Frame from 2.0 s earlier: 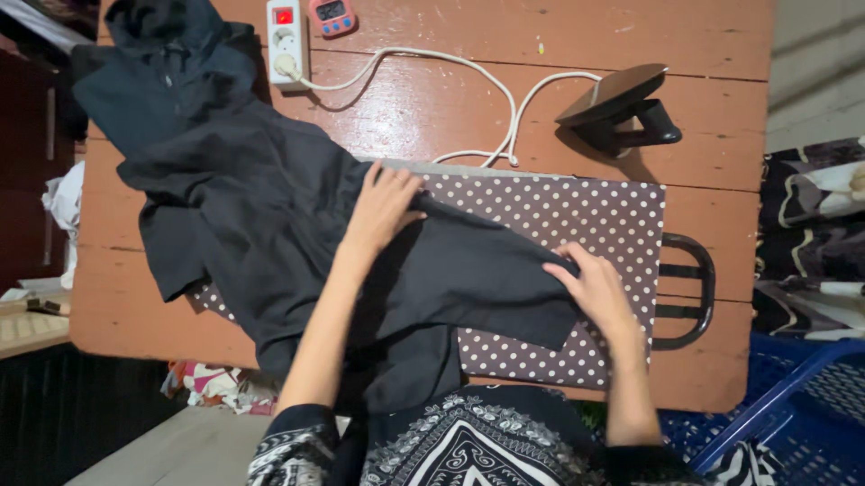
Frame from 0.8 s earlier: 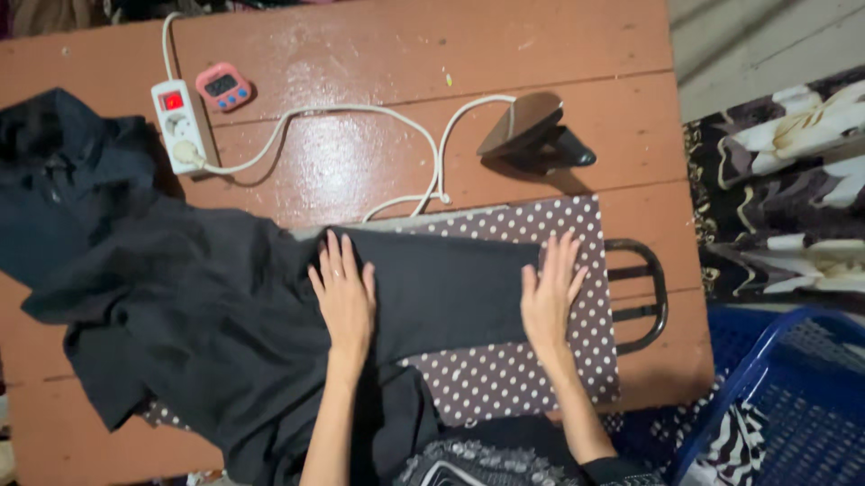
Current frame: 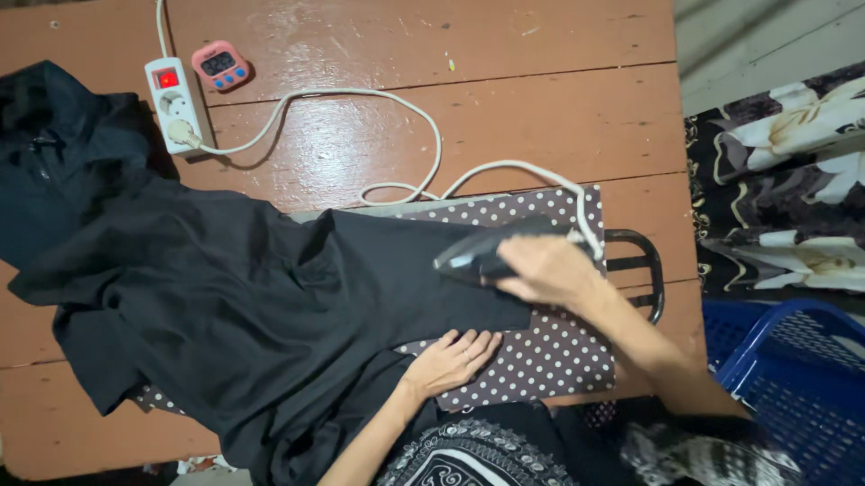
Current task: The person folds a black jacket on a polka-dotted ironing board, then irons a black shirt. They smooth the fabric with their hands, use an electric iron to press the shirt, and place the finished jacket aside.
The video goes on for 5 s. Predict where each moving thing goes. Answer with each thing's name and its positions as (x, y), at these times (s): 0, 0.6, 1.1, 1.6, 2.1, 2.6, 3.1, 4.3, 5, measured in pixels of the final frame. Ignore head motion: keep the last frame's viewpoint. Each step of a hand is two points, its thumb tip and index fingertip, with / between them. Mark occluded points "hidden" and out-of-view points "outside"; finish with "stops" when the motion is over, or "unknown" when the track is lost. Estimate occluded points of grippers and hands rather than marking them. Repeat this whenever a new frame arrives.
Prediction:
black electric iron: (500, 257) (522, 258) (517, 253) (505, 258) (501, 261) (507, 276) (504, 280) (479, 328) (487, 315)
left hand: (476, 360)/(498, 334) (479, 360)/(492, 328) (479, 358)/(491, 328) (482, 360)/(490, 330) (484, 361)/(490, 330) (482, 361)/(487, 332) (426, 311)/(429, 298) (374, 310)/(361, 280) (453, 360)/(453, 335)
right hand: (497, 287)/(514, 261) (507, 280)/(527, 255) (489, 258)/(521, 245) (477, 259)/(505, 244) (475, 266)/(506, 251) (481, 288)/(507, 267) (474, 295)/(507, 278) (460, 360)/(478, 336) (458, 330)/(486, 313)

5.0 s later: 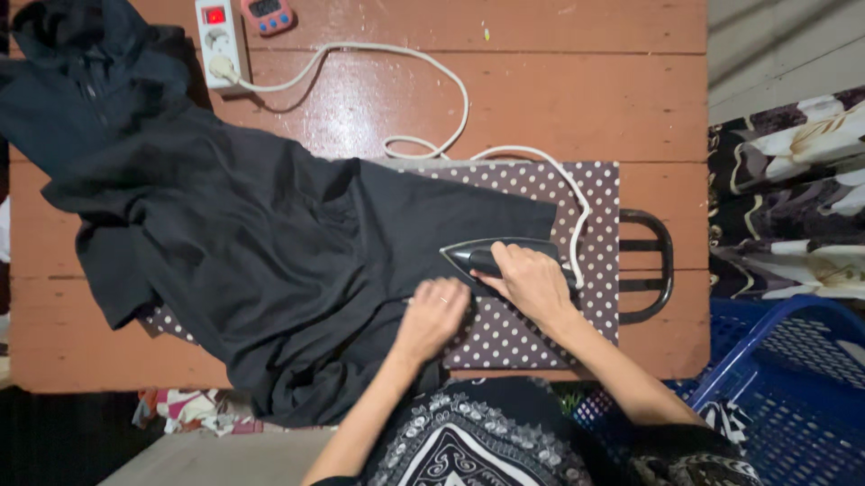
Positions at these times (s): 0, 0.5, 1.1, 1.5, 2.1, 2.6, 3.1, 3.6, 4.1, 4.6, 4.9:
black electric iron: (503, 262) (508, 214) (492, 190) (506, 220) (517, 256) (515, 229) (486, 261) (465, 278) (453, 285) (442, 293) (447, 285)
black shirt: (295, 250) (295, 250) (295, 250) (295, 250) (295, 250) (295, 250) (295, 250) (295, 250) (260, 242) (260, 254) (267, 261)
left hand: (461, 309)/(465, 283) (481, 319)/(482, 288) (477, 315)/(482, 276) (472, 317)/(475, 278) (473, 318)/(466, 279) (455, 295)/(445, 265) (366, 264)/(347, 224) (374, 339)/(393, 319) (353, 324)/(351, 315) (305, 192)/(271, 153) (298, 205)/(279, 185)
right hand: (474, 272)/(503, 258) (479, 210)/(510, 202) (459, 176)/(491, 169) (478, 209)/(512, 206) (490, 252)/(528, 247) (488, 210)/(527, 206) (458, 261)/(493, 250) (439, 295)/(466, 276) (435, 310)/(448, 285) (429, 320)/(439, 297) (421, 305)/(446, 287)

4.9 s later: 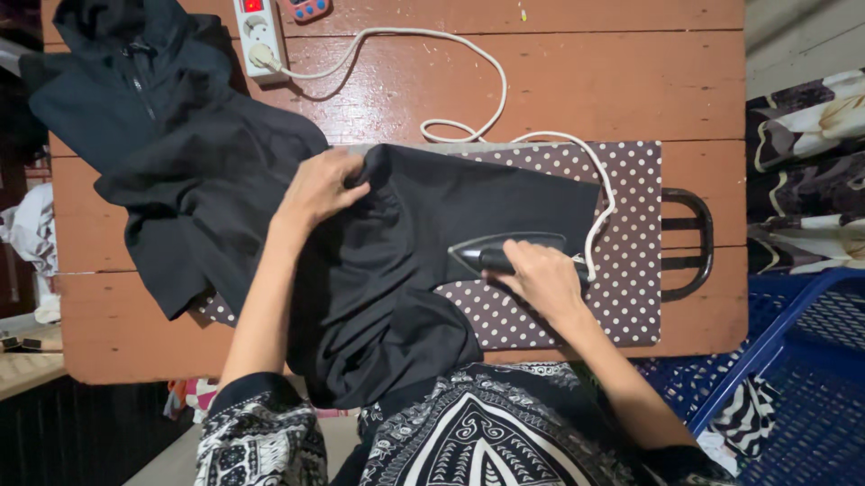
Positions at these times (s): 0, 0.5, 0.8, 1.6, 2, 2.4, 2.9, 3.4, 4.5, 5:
black electric iron: (514, 258) (497, 253) (478, 254) (469, 270) (454, 227) (478, 245) (481, 226) (488, 178) (583, 93) (583, 90)
black shirt: (331, 243) (333, 241) (325, 239) (325, 239) (325, 239) (325, 239) (325, 239) (325, 239) (325, 239) (326, 224)
left hand: (366, 187)/(349, 168) (410, 213)/(411, 181) (389, 202)/(382, 170) (383, 199)/(376, 166) (382, 198)/(374, 165) (380, 198)/(372, 164) (411, 237)/(406, 213) (483, 293)/(491, 265) (497, 286)/(503, 247) (450, 249)/(451, 210)
right hand: (488, 278)/(513, 260) (468, 264)/(494, 246) (447, 257)/(479, 244) (441, 277)/(468, 268) (427, 230)/(450, 220) (451, 248)/(475, 234) (455, 231)/(481, 217) (464, 182)/(488, 161) (643, 101)/(633, 93) (591, 188)/(607, 187)

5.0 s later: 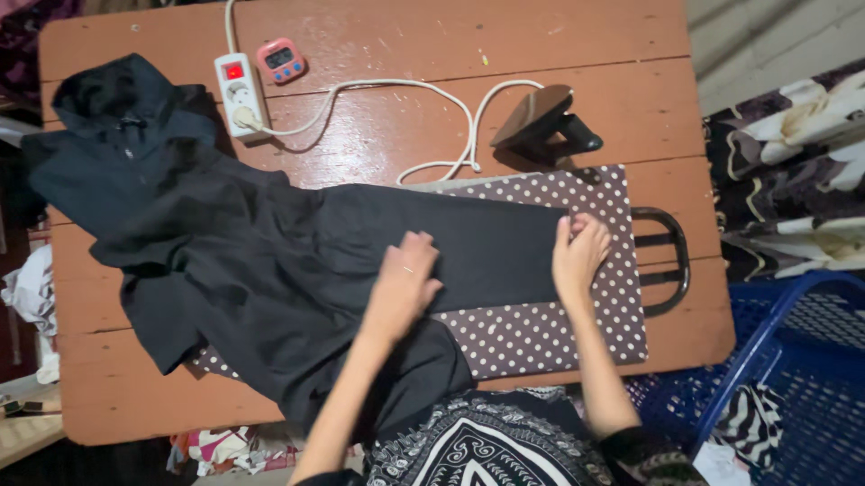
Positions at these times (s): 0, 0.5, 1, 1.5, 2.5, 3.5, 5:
black electric iron: (543, 128) (543, 128) (543, 128) (545, 131) (504, 233) (482, 245) (468, 240)
black shirt: (314, 277) (336, 282) (325, 283) stops
left hand: (434, 291)/(431, 254) (430, 270)/(416, 228) (418, 223)/(414, 196) (415, 223)/(410, 190) (406, 217)/(400, 187) (401, 218)/(395, 188) (396, 218)/(383, 188)
right hand: (563, 220)/(579, 217) (598, 256)/(612, 254) (547, 255)/(578, 230) (552, 138)/(565, 127) (478, 250)/(501, 231) (453, 242)/(481, 231) (438, 229)/(465, 212)

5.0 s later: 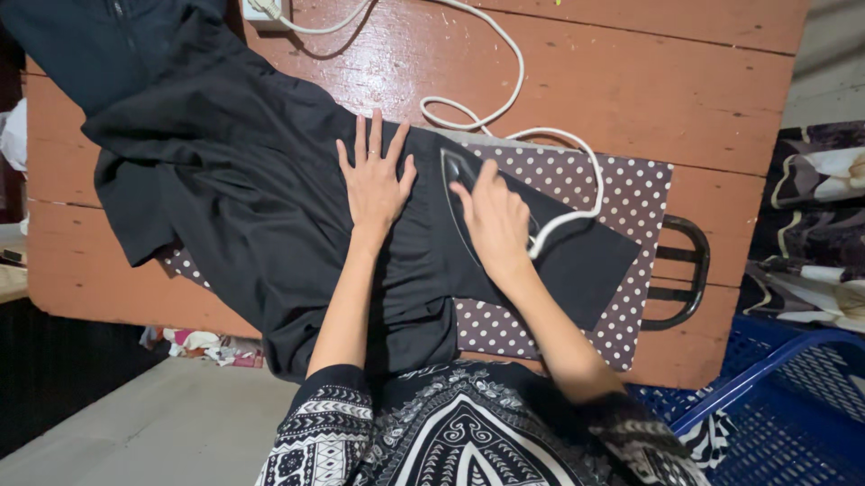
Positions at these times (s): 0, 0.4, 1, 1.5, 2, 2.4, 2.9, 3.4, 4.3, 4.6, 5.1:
black electric iron: (484, 205) (467, 237) (460, 219) (458, 198) (526, 218) (494, 233) (540, 243) (565, 267) (649, 263) (683, 245) (687, 103)
black shirt: (318, 213) (318, 213) (318, 213) (318, 213) (318, 213) (318, 213) (318, 213) (318, 213) (318, 213) (318, 213) (338, 206)
left hand: (411, 160)/(404, 121) (409, 160)/(402, 122) (406, 158)/(401, 121) (406, 157)/(400, 122) (408, 156)/(403, 120) (413, 156)/(408, 119) (414, 155)/(410, 119) (410, 153)/(407, 116) (493, 204)/(490, 162) (491, 204)/(489, 160) (456, 164)/(465, 116)
right hand: (455, 184)/(489, 174) (446, 217)/(481, 204) (437, 192)/(467, 192) (437, 167)/(466, 167) (515, 183)/(549, 181) (469, 210)/(497, 201) (520, 215)/(556, 203) (539, 245)/(569, 247) (601, 266)/(636, 258) (629, 231)/(668, 221) (719, 81)/(705, 97)

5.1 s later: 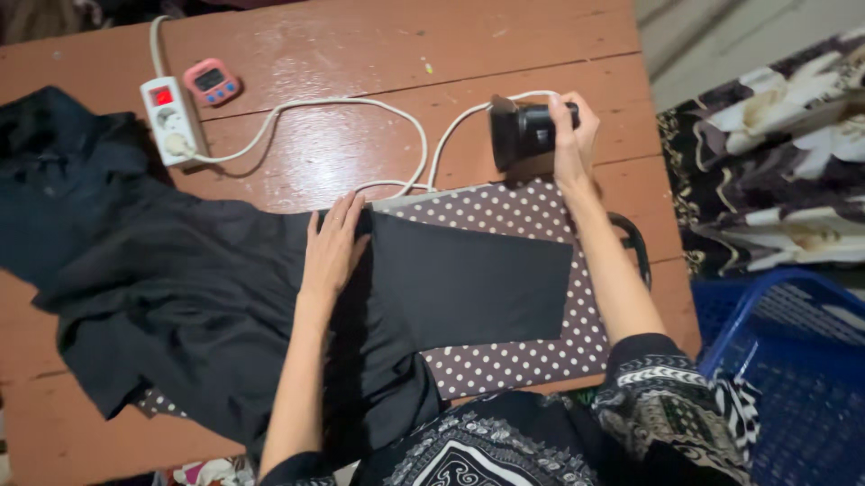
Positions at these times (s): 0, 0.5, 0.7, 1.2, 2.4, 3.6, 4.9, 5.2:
black electric iron: (527, 132) (485, 113) (476, 117) (476, 117) (476, 117) (482, 139) (525, 271) (509, 276)
black shirt: (277, 308) (287, 307) (276, 314) (282, 302) (281, 299) (280, 289) stops
left hand: (366, 238)/(357, 196) (331, 257)/(318, 236) (275, 281)/(281, 247) (223, 255)/(227, 227) (243, 346)/(253, 325) (389, 271)/(388, 242) (396, 278)/(386, 245) (459, 328)/(465, 303)
right hand: (553, 103)/(551, 116) (531, 119)/(528, 116) (506, 243)/(509, 214) (503, 221)/(497, 209) (541, 293)/(529, 285) (485, 175)/(480, 160) (505, 264)/(537, 260) (494, 299)/(508, 277)

